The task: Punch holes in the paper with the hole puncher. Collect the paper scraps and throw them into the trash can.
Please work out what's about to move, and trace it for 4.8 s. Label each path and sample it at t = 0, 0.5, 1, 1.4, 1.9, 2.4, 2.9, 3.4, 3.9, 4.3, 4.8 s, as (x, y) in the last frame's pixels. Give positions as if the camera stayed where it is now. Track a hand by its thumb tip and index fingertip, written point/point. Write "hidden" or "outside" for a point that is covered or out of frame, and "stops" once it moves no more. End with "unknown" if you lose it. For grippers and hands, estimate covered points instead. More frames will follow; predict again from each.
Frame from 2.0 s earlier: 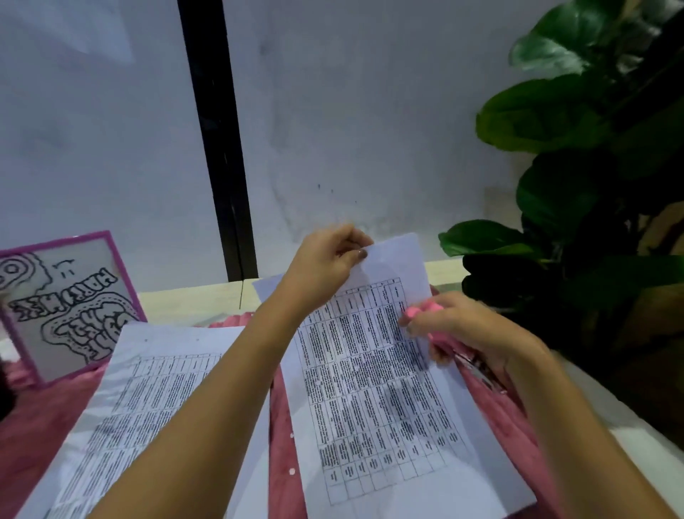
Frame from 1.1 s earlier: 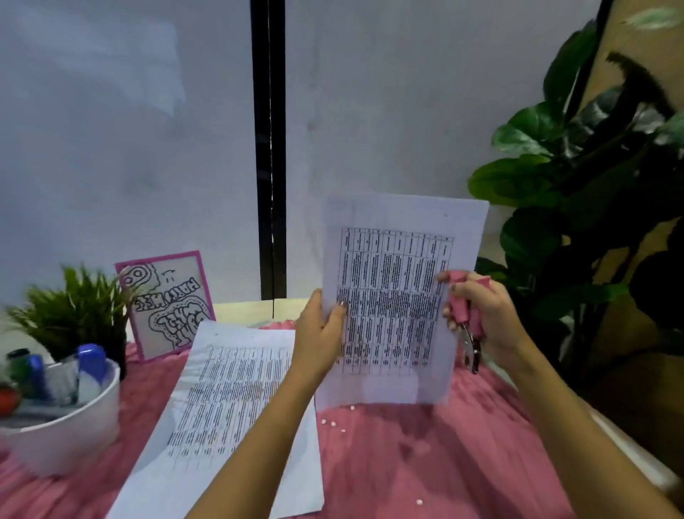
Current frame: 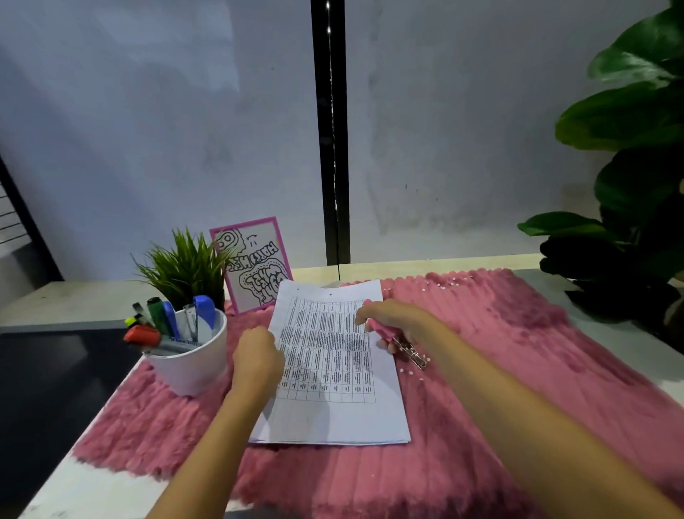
printed paper sheets: (331, 353) (327, 356) (316, 353) stops
pink-handled hole puncher: (398, 341) (397, 355) (520, 387) (517, 381) stops
tiny white paper scraps: (410, 375) (410, 375) (410, 375) (410, 375) (410, 375) (410, 375) (417, 377) (414, 374) (429, 357) hidden hidden
left hand: (263, 352)/(268, 343) (257, 369)/(255, 368) (369, 378)/(379, 369) (526, 445)/(505, 432) (483, 425)/(476, 438) (399, 354)/(399, 366) (408, 366)/(406, 375) (408, 366)/(400, 378) (414, 364)/(409, 371) (413, 366)/(409, 373) (421, 331)/(421, 343)
right hand: (354, 323)/(365, 325) (352, 325)/(370, 319) (464, 350)/(491, 349) (490, 335)/(510, 329) (426, 363)/(424, 353) (427, 354)/(425, 359) (421, 382)/(417, 379) (421, 374)/(422, 381) (437, 350)/(434, 357) (426, 358)/(429, 365) (482, 325)/(482, 334)

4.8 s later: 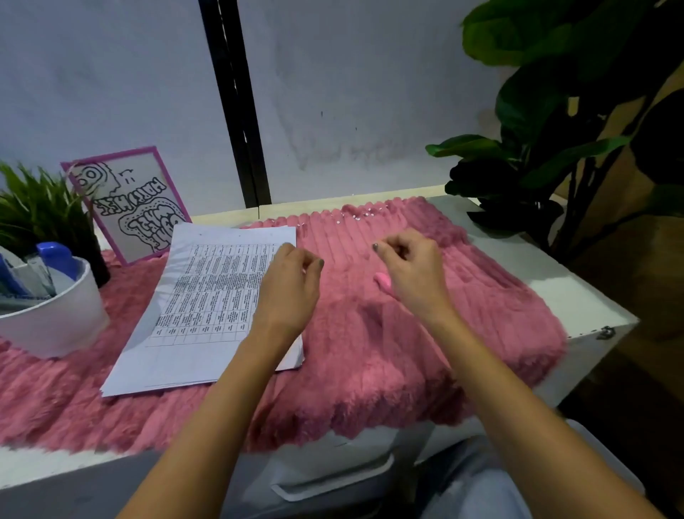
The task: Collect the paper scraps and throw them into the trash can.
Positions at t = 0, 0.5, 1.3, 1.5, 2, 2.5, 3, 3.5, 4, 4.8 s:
left hand: (316, 258)/(317, 270) (612, 434)/(605, 442) (573, 456)/(560, 454) (567, 451)/(570, 456) (577, 459)/(580, 445) (419, 261)/(430, 256) (295, 254)/(295, 253) (290, 256)/(292, 255) (301, 218)/(292, 226) (295, 202)/(295, 207)
right hand: (376, 245)/(375, 254) outside/(682, 364) (599, 475)/(607, 473) (600, 485)/(602, 484) (610, 479)/(610, 467) (539, 243)/(537, 229) (309, 293)/(326, 288) (309, 274)/(309, 280) (317, 262)/(316, 263) (316, 302)/(311, 301)

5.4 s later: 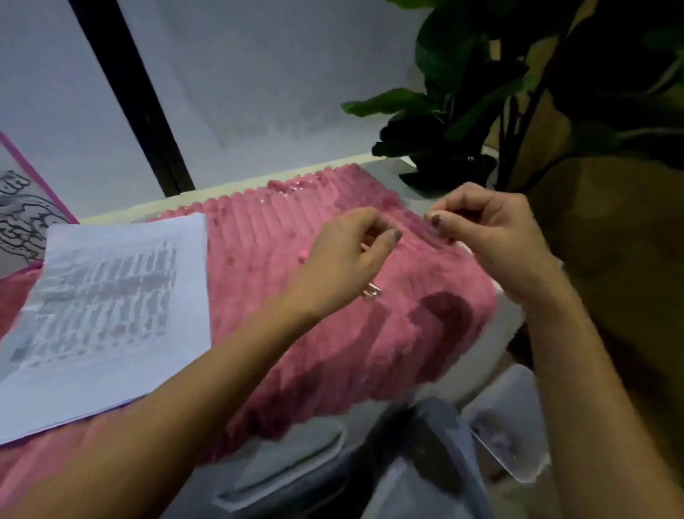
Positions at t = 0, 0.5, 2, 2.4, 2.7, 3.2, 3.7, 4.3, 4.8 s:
left hand: (393, 230)/(394, 243) (553, 403)/(545, 411) (279, 192)/(287, 189) (171, 197)/(175, 199) (194, 196)/(189, 204) (183, 202)/(185, 207) (222, 170)/(223, 174) (252, 189)/(257, 190) (251, 186)/(256, 195)
right hand: (429, 220)/(426, 218) (572, 402)/(568, 405) (371, 170)/(357, 160) (246, 199)/(236, 198) (224, 209)/(219, 211) (254, 182)/(250, 182) (269, 210)/(268, 209) (274, 202)/(269, 202) (277, 190)/(278, 197)

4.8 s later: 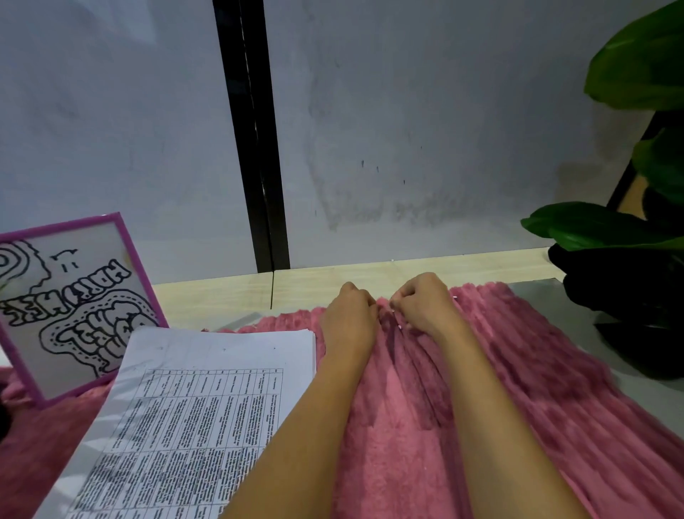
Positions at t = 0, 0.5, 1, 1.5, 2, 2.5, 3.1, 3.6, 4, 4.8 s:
left hand: (370, 298)/(373, 307) (377, 309)/(377, 316) (387, 331)/(387, 327) (359, 299)/(361, 311) outside outside outside unknown
right hand: (404, 309)/(403, 319) (411, 324)/(405, 322) (419, 328)/(414, 321) (436, 318)/(433, 326) outside outside outside unknown

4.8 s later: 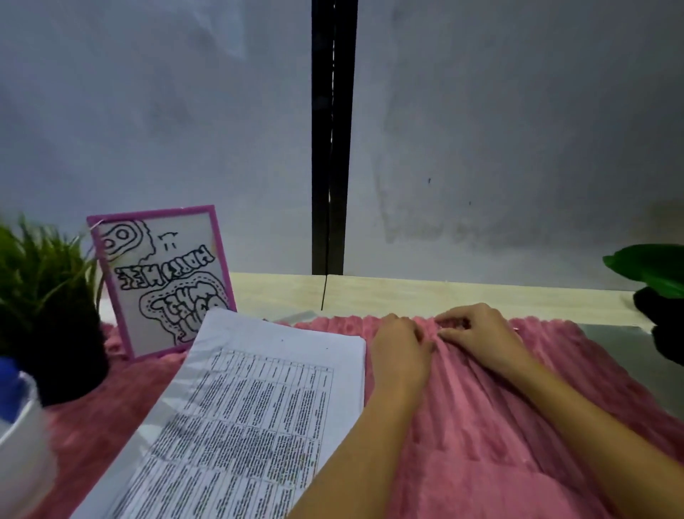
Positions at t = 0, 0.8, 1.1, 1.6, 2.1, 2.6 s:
scattered white paper dots: (464, 335) (464, 335) (464, 335) (471, 336) (479, 337) (484, 338)
left hand: (431, 332)/(429, 337) (416, 322)/(420, 333) (414, 325)/(418, 335) (436, 303)/(440, 307) (479, 329)/(479, 330) (484, 325)/(475, 329)
right hand: (444, 333)/(436, 322) (442, 326)/(436, 328) (483, 300)/(478, 305) (464, 325)/(461, 332) (489, 338)/(485, 338) (501, 334)/(504, 343)

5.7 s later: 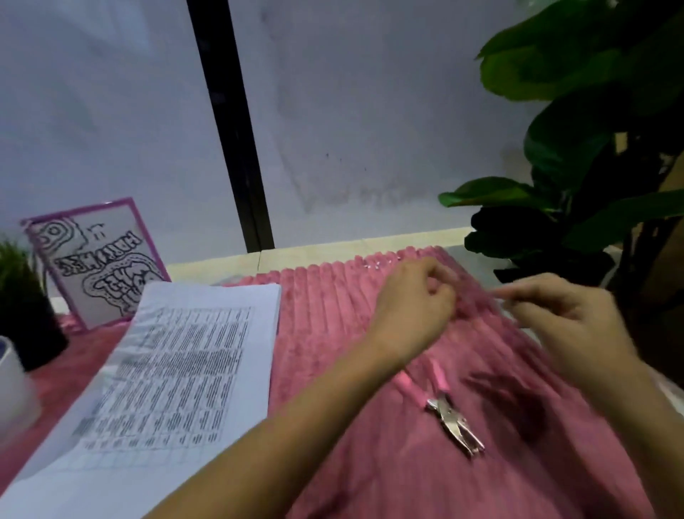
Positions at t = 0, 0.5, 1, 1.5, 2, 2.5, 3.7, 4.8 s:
left hand: (448, 288)/(466, 292) (353, 257)/(360, 252) (371, 261)/(371, 264) (358, 259)/(364, 263) (349, 261)/(355, 268) (348, 235)/(355, 237) outside unknown
right hand: (519, 309)/(502, 294) (382, 270)/(373, 256) (380, 268)/(377, 266) (374, 256)/(374, 258) (384, 246)/(382, 250) (388, 258)/(387, 261) outside unknown

